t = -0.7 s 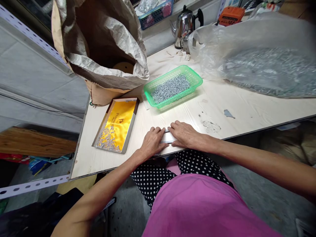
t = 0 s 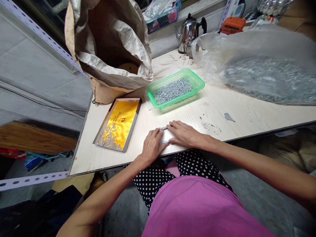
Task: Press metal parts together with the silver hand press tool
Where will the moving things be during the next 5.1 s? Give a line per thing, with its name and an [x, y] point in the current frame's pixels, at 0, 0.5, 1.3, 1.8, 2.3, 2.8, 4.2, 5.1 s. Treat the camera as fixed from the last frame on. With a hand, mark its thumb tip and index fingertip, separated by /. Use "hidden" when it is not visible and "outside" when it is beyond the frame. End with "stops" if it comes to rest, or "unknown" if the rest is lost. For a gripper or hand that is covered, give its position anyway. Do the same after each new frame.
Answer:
silver hand press tool: [165, 138] [156, 140] [156, 145] [156, 145] [156, 145] [158, 143] [158, 143] [160, 138]
left hand: [168, 143]/[165, 131] [174, 154]/[173, 143] [115, 143]/[115, 145] [117, 147]/[117, 148] [119, 139]/[119, 138] [130, 133]/[128, 133] [135, 151]/[134, 149] [143, 145]/[142, 144]
right hand: [170, 138]/[167, 129] [162, 125]/[163, 125] [166, 147]/[161, 142] [165, 146]/[162, 142] [165, 146]/[162, 141] [131, 136]/[129, 138] [123, 129]/[116, 122] [167, 139]/[167, 140]

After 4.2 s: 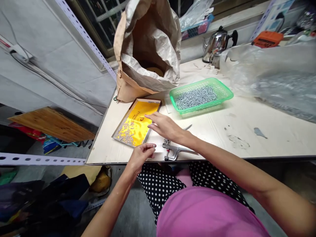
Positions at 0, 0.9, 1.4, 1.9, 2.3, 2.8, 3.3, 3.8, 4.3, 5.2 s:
silver hand press tool: [175, 149] [181, 141] [186, 138] [186, 138] [187, 138] [187, 138] [187, 144] [186, 144] [193, 143] [194, 141]
left hand: [158, 149]/[155, 147] [164, 145]/[161, 145] [166, 145]/[162, 147] [172, 142]/[167, 144] [180, 142]/[176, 146] [183, 145]/[178, 148] [187, 153]/[180, 155] [186, 153]/[180, 157] [194, 148]/[193, 132] [197, 144]/[192, 137]
right hand: [149, 126]/[143, 119] [190, 144]/[189, 145] [167, 149]/[165, 146] [180, 104]/[175, 103] [197, 139]/[196, 137] [203, 140]/[200, 141] [197, 148]/[190, 127] [196, 147]/[194, 135] [198, 148]/[194, 135] [197, 143]/[196, 136]

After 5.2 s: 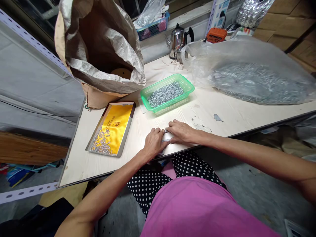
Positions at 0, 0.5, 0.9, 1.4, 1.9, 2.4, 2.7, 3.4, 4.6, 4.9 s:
silver hand press tool: [166, 138] [157, 140] [157, 134] [150, 145] [150, 145] [150, 145] [150, 145] [153, 145] [160, 143] [160, 143]
left hand: [169, 140]/[165, 134] [177, 152]/[175, 141] [172, 174]/[174, 168] [102, 141]/[105, 140] [108, 137]/[109, 138] [115, 133]/[116, 135] [106, 140]/[106, 141] [139, 147]/[137, 149] [158, 150]/[154, 153] [155, 152]/[153, 154]
right hand: [169, 140]/[169, 133] [161, 126]/[162, 127] [144, 150]/[147, 151] [136, 111]/[134, 113] [149, 128]/[147, 128] [112, 132]/[113, 133] [107, 137]/[106, 140] [147, 133]/[145, 132] [168, 143]/[167, 144] [169, 143]/[168, 145]

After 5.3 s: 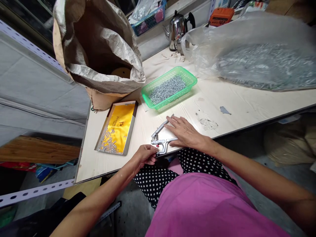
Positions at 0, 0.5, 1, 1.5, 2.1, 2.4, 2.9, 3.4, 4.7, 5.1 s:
silver hand press tool: [163, 140] [164, 141] [164, 140] [171, 136] [169, 133] [162, 137] [161, 133] [155, 134] [159, 138] [163, 137]
left hand: [160, 149]/[157, 151] [162, 149]/[157, 152] [158, 146]/[155, 145] [172, 142]/[170, 128] [172, 137]/[166, 130] [181, 150]/[176, 137] [187, 155]/[180, 144] [124, 148]/[126, 143] [128, 137]/[129, 138] [159, 142]/[158, 145]
right hand: [171, 143]/[166, 128] [173, 143]/[166, 125] [174, 141]/[172, 132] [177, 141]/[175, 131] [174, 134]/[173, 130] [172, 128]/[170, 124] [154, 148]/[156, 148] [151, 154]/[153, 153] [148, 106]/[145, 105] [176, 139]/[175, 139]

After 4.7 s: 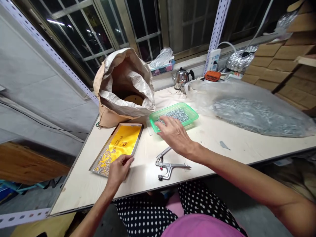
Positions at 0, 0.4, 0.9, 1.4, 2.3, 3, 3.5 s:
silver hand press tool: [168, 165] [169, 164] [170, 163] [171, 165] [170, 167] [176, 163] [176, 166]
left hand: [134, 158]/[134, 159] [164, 169]/[163, 173] [165, 169]/[161, 174] [166, 173]/[160, 180] [166, 175]/[161, 182] [176, 169]/[174, 156] [177, 168]/[175, 166]
right hand: [161, 132]/[157, 130] [182, 168]/[180, 168] [186, 166]/[181, 168] [185, 167]/[180, 167] [181, 169]/[177, 154] [181, 167]/[178, 158] [179, 165]/[180, 165]

